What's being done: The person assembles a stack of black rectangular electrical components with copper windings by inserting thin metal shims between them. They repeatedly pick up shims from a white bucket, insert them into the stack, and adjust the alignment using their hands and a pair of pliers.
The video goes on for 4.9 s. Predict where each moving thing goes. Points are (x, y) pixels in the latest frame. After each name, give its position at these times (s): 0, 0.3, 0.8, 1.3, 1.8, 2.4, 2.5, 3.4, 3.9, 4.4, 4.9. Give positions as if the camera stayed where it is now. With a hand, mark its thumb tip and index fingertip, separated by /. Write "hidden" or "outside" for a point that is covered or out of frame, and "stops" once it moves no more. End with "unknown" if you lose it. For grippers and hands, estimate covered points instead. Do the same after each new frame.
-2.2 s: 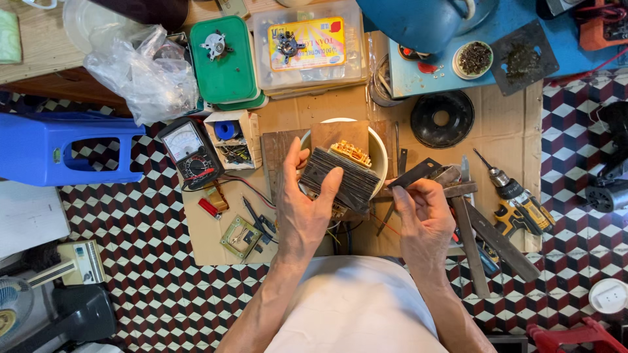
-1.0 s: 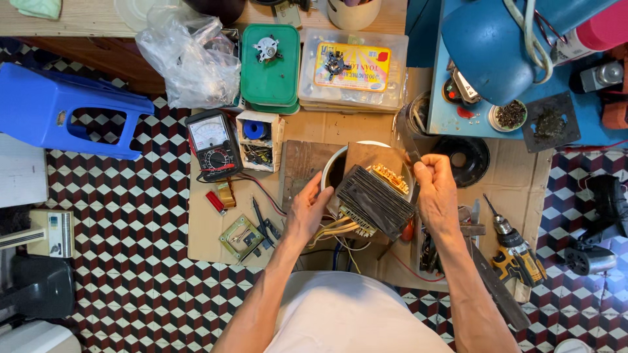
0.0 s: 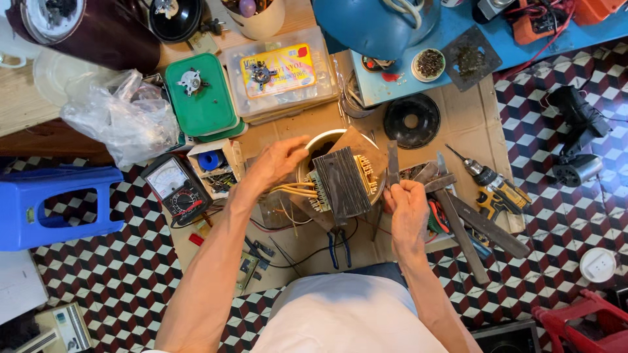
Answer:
thin black metal shim: (392, 164) (393, 167) (367, 165) (360, 170) (365, 172) (360, 173) (359, 173) hidden hidden hidden hidden
left hand: (311, 147)/(315, 132) (334, 146)/(335, 140) (338, 149)/(337, 146) (337, 150)/(336, 146) (338, 149)/(337, 144) (340, 152)/(337, 146) (340, 151)/(337, 147) (348, 159)/(342, 146) (352, 163)/(341, 148) (347, 163)/(342, 149) (334, 151)/(345, 149)
right hand: (397, 184)/(397, 182) (402, 197)/(408, 188) (374, 197)/(381, 180) (367, 198)/(374, 184) (372, 200)/(378, 186) (368, 201)/(373, 187) (367, 202)/(371, 188) (359, 208)/(365, 185) (365, 200)/(370, 187) (334, 235)/(357, 210) (356, 229)/(359, 212)

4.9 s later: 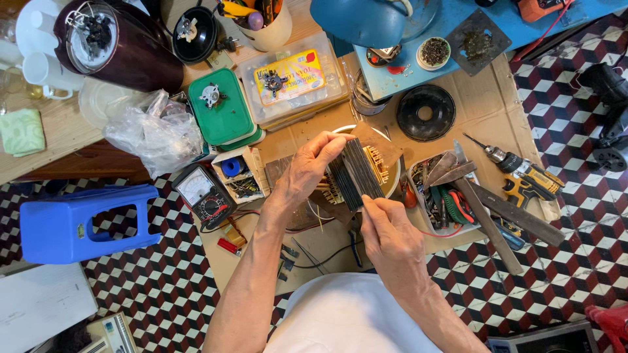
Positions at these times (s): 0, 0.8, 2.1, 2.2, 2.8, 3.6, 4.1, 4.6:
thin black metal shim: hidden (384, 148) (373, 154) (372, 153) (364, 154) (360, 157) stops
right hand: (364, 214)/(365, 196) (397, 177)/(399, 176) (390, 180)/(396, 176) (387, 181)/(393, 177) (374, 181)/(382, 177) (372, 185)/(379, 184) (372, 185)/(378, 185) (364, 197)/(369, 197)

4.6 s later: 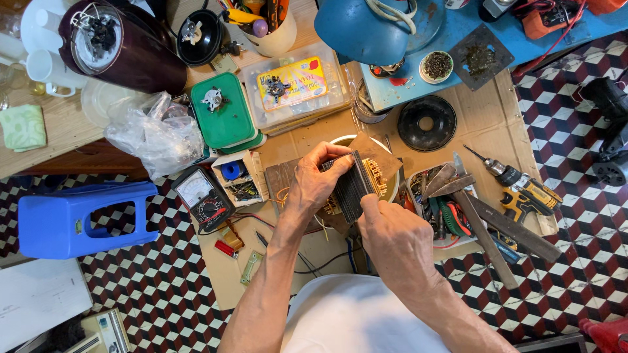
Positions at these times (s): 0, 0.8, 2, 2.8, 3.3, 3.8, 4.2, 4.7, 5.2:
wooden-handled hammer: (475, 222) (475, 222) (483, 222) (396, 221) (376, 188) (411, 249) (388, 269) (351, 253) (347, 249)
left hand: (350, 158)/(349, 155) (358, 164)/(349, 151) (372, 223)/(325, 156) (369, 217)/(326, 152) (367, 217)/(327, 156) (362, 227)/(333, 152) (369, 180)/(357, 143) (367, 166)/(351, 135) (370, 170)/(355, 138)
right hand: (368, 213)/(373, 214) (380, 213)/(390, 197) (459, 199)/(472, 188) (377, 207)/(385, 187) (360, 168)/(364, 149) (393, 234)/(399, 217) (407, 239)/(399, 235) (376, 231)/(371, 224) (371, 234)/(364, 226)

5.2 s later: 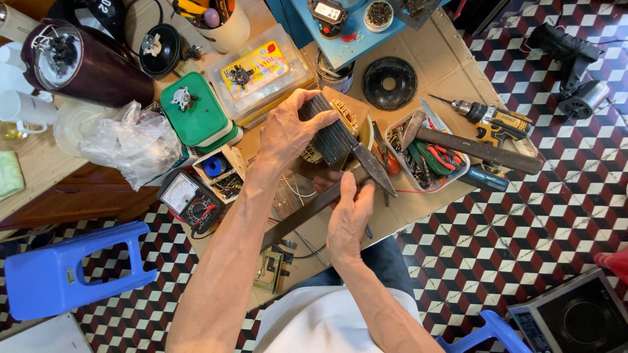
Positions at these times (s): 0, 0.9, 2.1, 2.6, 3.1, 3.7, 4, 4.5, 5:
black laminated transformer with copper windings: (328, 130) (324, 124) (327, 127) (329, 136) (329, 138) (324, 137) (324, 137) (334, 132) (343, 141)
wooden-handled hammer: (332, 194) (323, 43) (443, 150) (433, 169) stops
small brown wooden board: (346, 110) (346, 110) (346, 110) (346, 110) (346, 110) (346, 110) (342, 121) (334, 129) (334, 140)
left hand: (335, 116)/(317, 96) (349, 147)/(325, 113) (336, 125)/(307, 102) (322, 112)/(318, 107) (316, 116)/(301, 107) (321, 199)/(317, 197) (309, 173)/(308, 184) (303, 154)/(302, 164) (304, 156)/(307, 165)
right hand: (351, 177)/(344, 175) (312, 57)/(313, 68) (419, 149)/(424, 143) (403, 121)/(403, 122) (377, 146)/(377, 153) (375, 104)/(369, 113) (355, 88)/(355, 97) (333, 95)/(332, 109) (342, 101)/(341, 111)

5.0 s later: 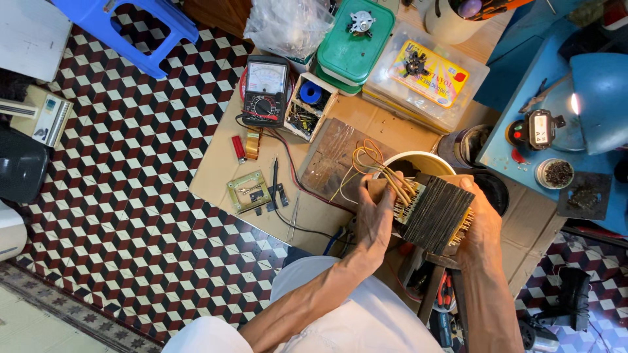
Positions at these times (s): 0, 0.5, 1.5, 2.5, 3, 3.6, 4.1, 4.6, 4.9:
black laminated transformer with copper windings: (437, 215) (323, 227) (316, 180) (338, 160) stops
small brown wooden board: (422, 193) (341, 199) (328, 175) (365, 173) stops
bunch of dark metal shims: hidden hidden hidden hidden hidden hidden hidden (434, 176) (451, 181)
left hand: (395, 178)/(376, 172) (278, 189)/(295, 190) (294, 161)/(296, 159) (278, 162)/(283, 167) (275, 175)/(281, 180) (279, 178)/(287, 183) (282, 185)/(288, 189) (293, 180)/(305, 184) (405, 185)/(403, 171)
right hand: (468, 181)/(452, 180) (365, 195)/(377, 182) (353, 168)/(360, 172) (396, 177)/(432, 162) (403, 182)/(421, 170) (393, 187)/(403, 177) (388, 176)/(398, 170) (434, 172)/(434, 172) (449, 180)/(453, 169)

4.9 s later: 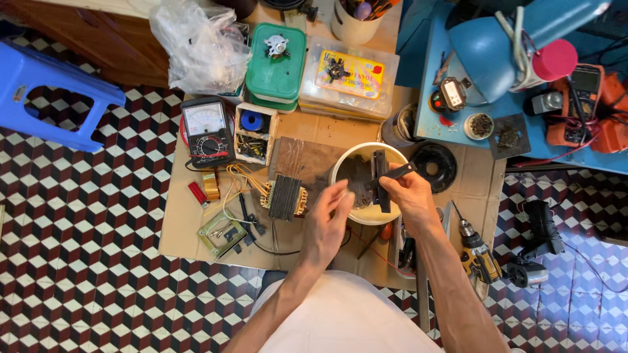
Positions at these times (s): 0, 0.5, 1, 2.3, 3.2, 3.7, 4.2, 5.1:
bunch of dark metal shims: (385, 179) (378, 176) (379, 177) (395, 186) (296, 201) (290, 191) hidden hidden
left hand: (347, 200)/(342, 186) (379, 170)/(355, 154) (383, 171)/(376, 160) (395, 180)/(382, 163) (289, 185)/(282, 170) (278, 180)/(277, 166) (265, 207)/(266, 206) (257, 196)/(264, 191)
right hand: (382, 179)/(383, 169) (381, 190)/(384, 175) (388, 191)/(393, 172) (424, 191)/(413, 173) (294, 211)/(296, 210) (294, 212)/(300, 205) (316, 207)/(320, 189) (315, 196)/(315, 194)

